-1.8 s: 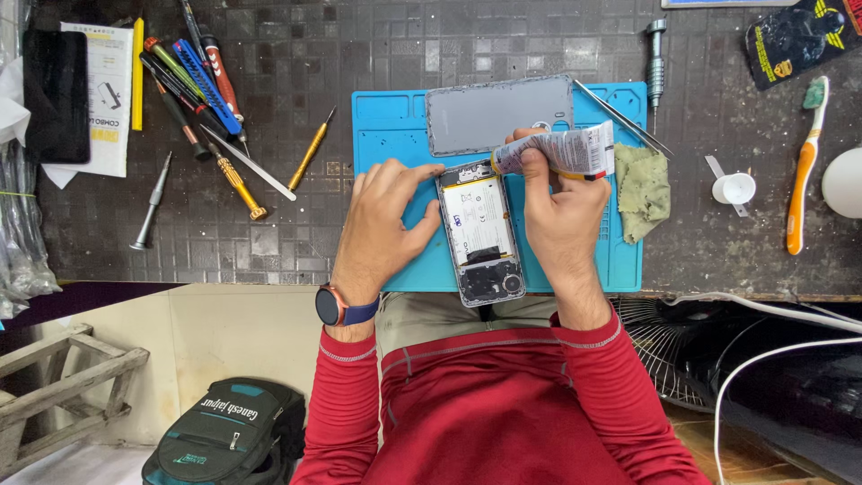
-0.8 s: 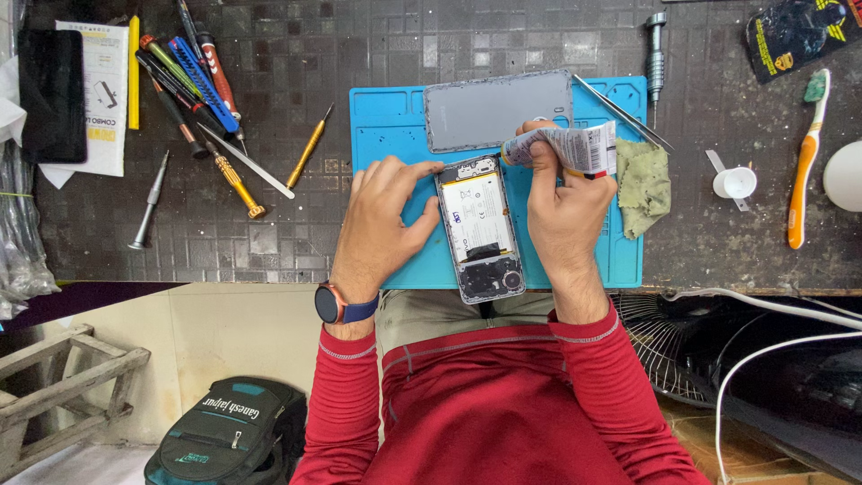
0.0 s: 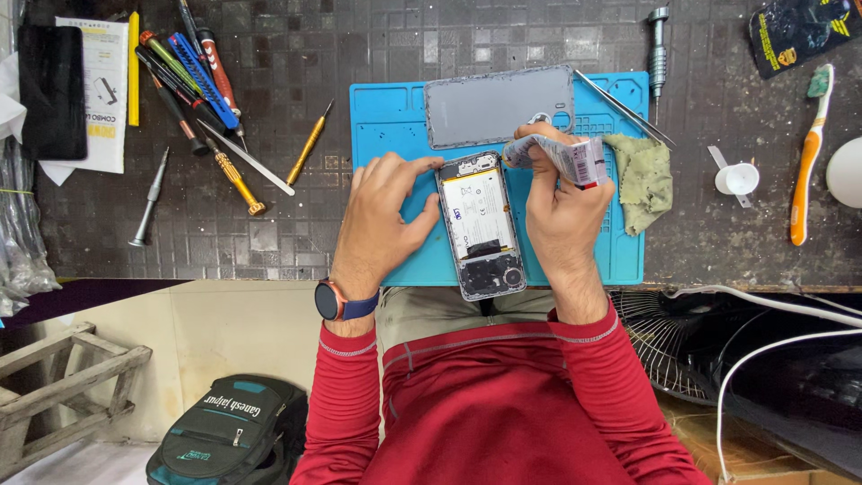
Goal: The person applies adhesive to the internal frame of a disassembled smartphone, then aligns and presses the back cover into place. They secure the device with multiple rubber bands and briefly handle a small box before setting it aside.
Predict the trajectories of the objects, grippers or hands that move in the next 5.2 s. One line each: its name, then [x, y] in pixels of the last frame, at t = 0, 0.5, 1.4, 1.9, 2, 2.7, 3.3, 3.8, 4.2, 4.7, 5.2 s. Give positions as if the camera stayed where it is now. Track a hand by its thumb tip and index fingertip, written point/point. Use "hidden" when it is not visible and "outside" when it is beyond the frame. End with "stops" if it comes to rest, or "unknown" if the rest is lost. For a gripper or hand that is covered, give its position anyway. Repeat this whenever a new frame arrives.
silver and yellow adhesive tube: [559, 155] [558, 165] [561, 191] [564, 201] [565, 203] [574, 225] [573, 229] [570, 241] [568, 254] [570, 259] [576, 265]
right hand: [535, 142]/[523, 129] [537, 147]/[525, 137] [540, 171]/[527, 160] [539, 178]/[529, 170] [539, 181]/[529, 174] [550, 200]/[537, 194] [547, 206]/[535, 199] [547, 219]/[536, 210] [549, 233]/[537, 220] [551, 236]/[537, 225] [556, 244]/[544, 230]

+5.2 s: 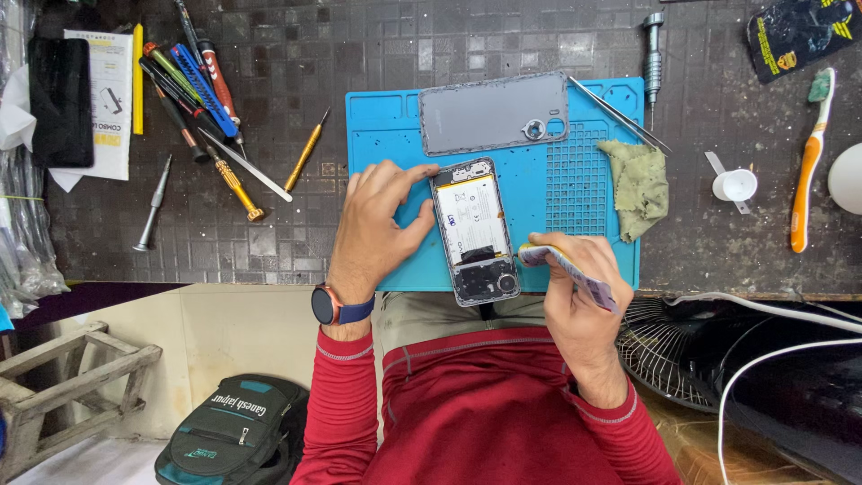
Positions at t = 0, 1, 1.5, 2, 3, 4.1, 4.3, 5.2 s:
silver and yellow adhesive tube: [572, 272] [575, 300] [575, 308] [590, 307] [629, 290] [645, 240] [647, 253] [690, 225]
opened smartphone body: [474, 232] [474, 232] [474, 232] [474, 232] [487, 228] [499, 200] [502, 191] [498, 205]
left hand: [430, 205]/[433, 171] [428, 204]/[433, 171] [428, 203]/[433, 170] [452, 272]/[435, 152] [476, 259]/[412, 202] [401, 208]/[343, 168] [436, 207]/[363, 144] [478, 252]/[443, 170]
right hand: [553, 250]/[540, 236] [555, 275]/[542, 264] [554, 285]/[540, 270] [562, 293]/[546, 280] [601, 279]/[584, 260] [618, 227]/[593, 223] [621, 240]/[602, 227] [644, 208]/[654, 183]

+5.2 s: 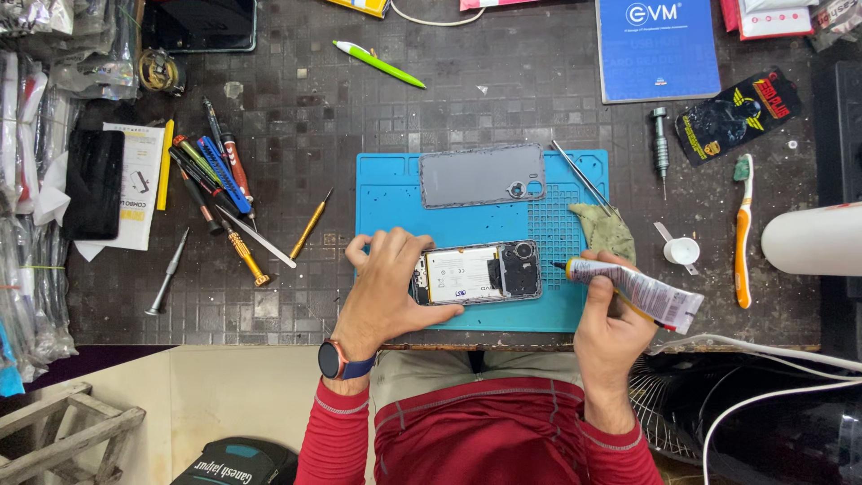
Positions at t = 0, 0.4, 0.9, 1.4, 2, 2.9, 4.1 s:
silver and yellow adhesive tube: [636, 290] [611, 281] [607, 278] [607, 278] [612, 277] [619, 284] [607, 282]
left hand: [459, 316]/[427, 244] [457, 311]/[432, 246] [458, 311]/[434, 242] [456, 308]/[434, 241] [470, 405]/[433, 389] [543, 416]/[512, 412] [398, 223]/[388, 231]
right hand: [598, 275]/[604, 255] [582, 266]/[577, 254] [579, 263]/[575, 252] [578, 264]/[574, 251] [581, 264]/[579, 249] [587, 274]/[584, 256] [578, 270]/[574, 253]

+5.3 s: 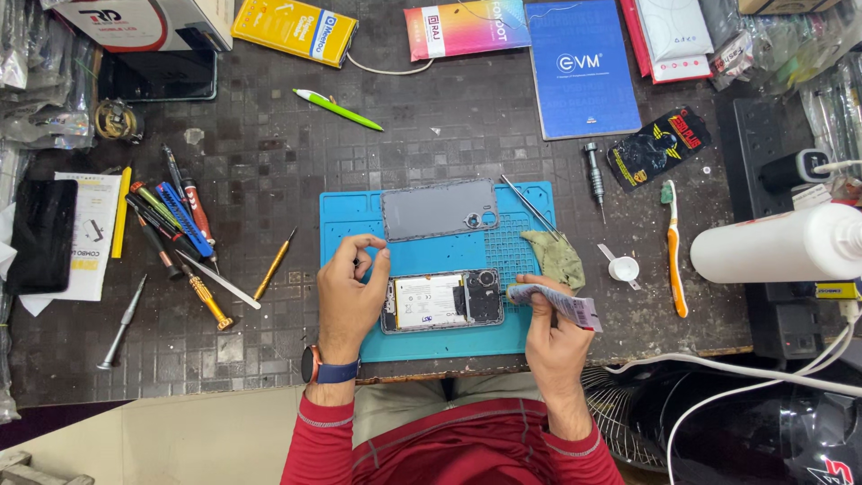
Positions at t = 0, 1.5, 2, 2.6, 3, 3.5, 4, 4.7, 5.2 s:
silver and yellow adhesive tube: [556, 302] [555, 301] [550, 291] [517, 272] [506, 270] [498, 273] [429, 269] [417, 295] [424, 313]
left hand: [385, 253]/[380, 246] [386, 258]/[383, 249] [386, 255]/[382, 246] [385, 257]/[384, 247] [386, 256]/[383, 247] [369, 247]/[377, 243] [310, 268]/[366, 239] [320, 259]/[369, 243] [324, 258]/[370, 244]
right hand: [534, 288]/[528, 277] [529, 292]/[527, 274] [524, 281]/[526, 262] [488, 266]/[487, 254] [482, 263]/[481, 250] [470, 267]/[470, 256] [408, 270]/[405, 258] [400, 301]/[397, 291] [408, 317]/[405, 310]

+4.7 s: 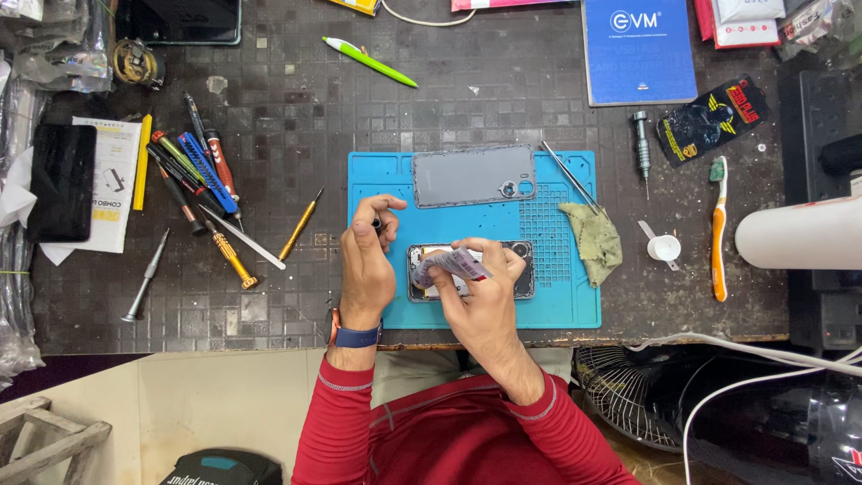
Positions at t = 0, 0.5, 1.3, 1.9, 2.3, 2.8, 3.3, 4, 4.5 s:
silver and yellow adhesive tube: [450, 265] [458, 284] [491, 294] [534, 291] [576, 280] [571, 274] [565, 276] [565, 276] [554, 270]
small black tube cap: [377, 224] [380, 226] [386, 226] [387, 226] [458, 253] [472, 257] [473, 258] [473, 261] hidden
left hand: [355, 221]/[402, 208] [359, 221]/[404, 210] [366, 216]/[405, 211] [388, 234]/[398, 205] [464, 264]/[461, 248] [470, 267]/[475, 246] [471, 269]/[474, 248] [471, 273]/[478, 250] [470, 275]/[488, 257]
right hand: [432, 271]/[429, 260] [440, 288]/[437, 281] [472, 289]/[466, 279] [504, 283]/[497, 276] [542, 272]/[543, 253] [539, 270]/[542, 252] [533, 269]/[536, 251] [532, 269]/[534, 251] [521, 270]/[525, 256]

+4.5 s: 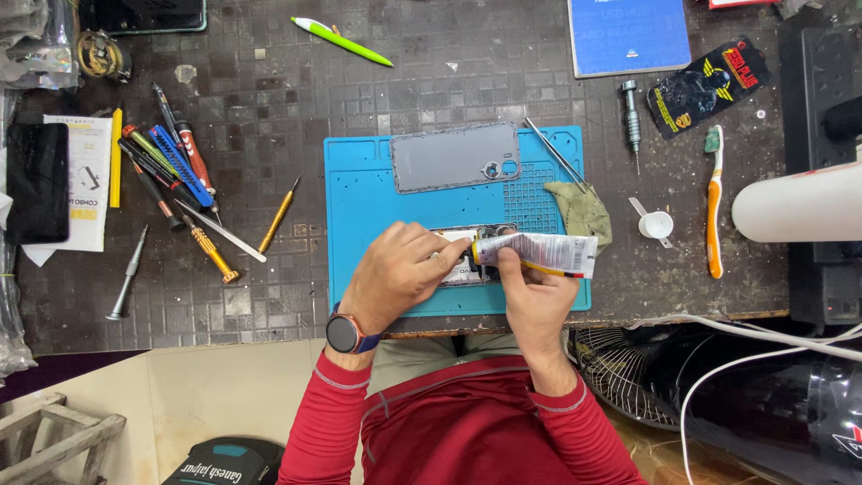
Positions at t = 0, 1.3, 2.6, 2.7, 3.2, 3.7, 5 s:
silver and yellow adhesive tube: [536, 252] [366, 113] [207, 73] stops
phone back cover: [455, 158] [455, 158] [457, 157] [459, 157] [462, 160] [462, 167] [457, 258]
small black tube cap: hidden [333, 188] [193, 125] stops
left hand: [450, 260]/[467, 241] [358, 174]/[333, 156] [439, 199]/[425, 129] [438, 196]/[429, 132] [438, 194]/[438, 129] [433, 180]/[432, 146] [419, 266]/[429, 257]
right hand: [505, 252]/[510, 238] [546, 267]/[564, 245] [535, 253]/[539, 247] [535, 254]/[540, 246] [528, 257]/[531, 251] [528, 261]/[532, 255] [487, 299]/[515, 222]

